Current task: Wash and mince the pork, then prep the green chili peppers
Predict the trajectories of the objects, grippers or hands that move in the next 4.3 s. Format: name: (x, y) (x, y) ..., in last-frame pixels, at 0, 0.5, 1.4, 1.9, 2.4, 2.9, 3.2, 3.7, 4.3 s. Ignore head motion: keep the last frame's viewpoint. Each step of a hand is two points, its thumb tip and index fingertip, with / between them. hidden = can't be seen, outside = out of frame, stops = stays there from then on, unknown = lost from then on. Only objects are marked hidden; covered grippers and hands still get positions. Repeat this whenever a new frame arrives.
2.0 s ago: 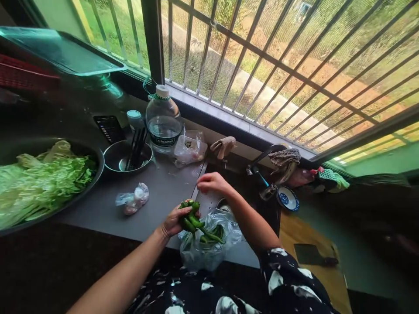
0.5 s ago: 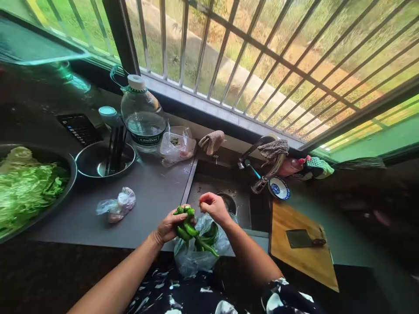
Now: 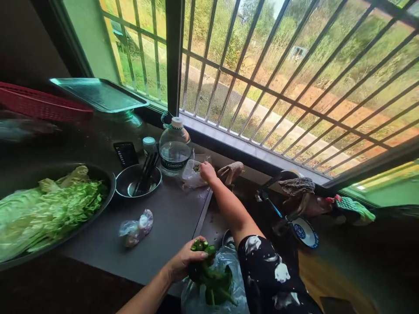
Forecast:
clear plastic bag of green chilies: (216, 283) (216, 283) (217, 291) (216, 290) (210, 258) (192, 225) stops
bunch of green chili peppers: (206, 264) (206, 262) (197, 240) (188, 264) (168, 247) (167, 249) (166, 250) (185, 262) (196, 253)
left hand: (205, 254)/(205, 244) (212, 258)/(214, 243) (217, 245)/(215, 229) (218, 265)/(218, 251) (198, 260)/(203, 241) unknown
right hand: (202, 167)/(199, 167) (211, 170)/(210, 171) (232, 313)/(227, 310) (221, 281)/(218, 281) (212, 264)/(211, 260) (187, 255)/(188, 243) (187, 264)/(195, 239) (205, 254)/(201, 238) (218, 262)/(216, 265)

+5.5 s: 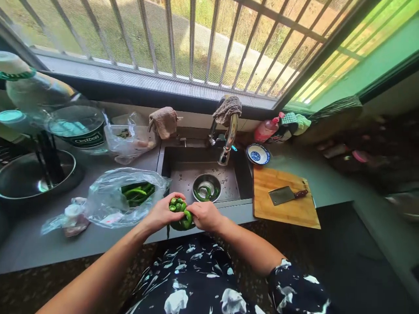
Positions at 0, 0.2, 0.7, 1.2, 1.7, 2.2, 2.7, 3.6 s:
bunch of green chili peppers: (181, 215) (189, 215) (210, 189) (205, 190) stops
handful of green chili peppers: hidden hidden hidden hidden (99, 194) (102, 197) (101, 195) (86, 202)
left hand: (183, 214)/(184, 200) (199, 212)/(198, 200) (219, 187)/(215, 175) (136, 191)/(139, 191) (91, 190)/(95, 191) (98, 192)/(103, 189) (107, 194)/(109, 191) (91, 197)/(93, 193)
right hand: (192, 214)/(187, 214) (204, 213)/(199, 212) (232, 203)/(230, 203) (179, 205)/(174, 207) (125, 199)/(120, 201) (111, 200)/(117, 200) (124, 197)/(125, 197) (112, 199)/(114, 198)

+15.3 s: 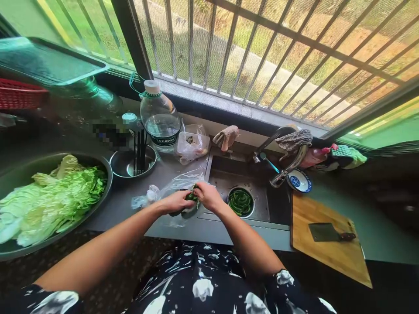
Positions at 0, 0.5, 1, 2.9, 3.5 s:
clear plastic bag of green chilies: (180, 196) (180, 196) (180, 196) (189, 192) (182, 185)
small handful of green chili peppers: (190, 201) (188, 204) (184, 204) (173, 202) (141, 191)
left hand: (195, 203)/(197, 201) (189, 210)/(195, 199) (191, 203)/(191, 195) (202, 202)/(199, 203) (173, 191)/(181, 176)
right hand: (195, 191)/(193, 193) (191, 200)/(191, 198) (201, 190)/(200, 191) (212, 206)/(210, 207) (219, 200)/(214, 201)

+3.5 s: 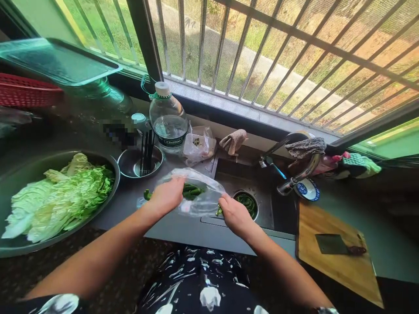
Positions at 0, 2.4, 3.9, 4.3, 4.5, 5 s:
clear plastic bag of green chilies: (190, 192) hidden outside outside outside (105, 243)
metal basin of cabbage leaves: (58, 201) (58, 201) (62, 208) (54, 208) (58, 201) (58, 201)
right hand: (226, 208)/(220, 208) (205, 193)/(206, 196) (21, 191)/(34, 194) (21, 195)/(19, 203) (98, 228)/(96, 232) (214, 235)/(214, 234)

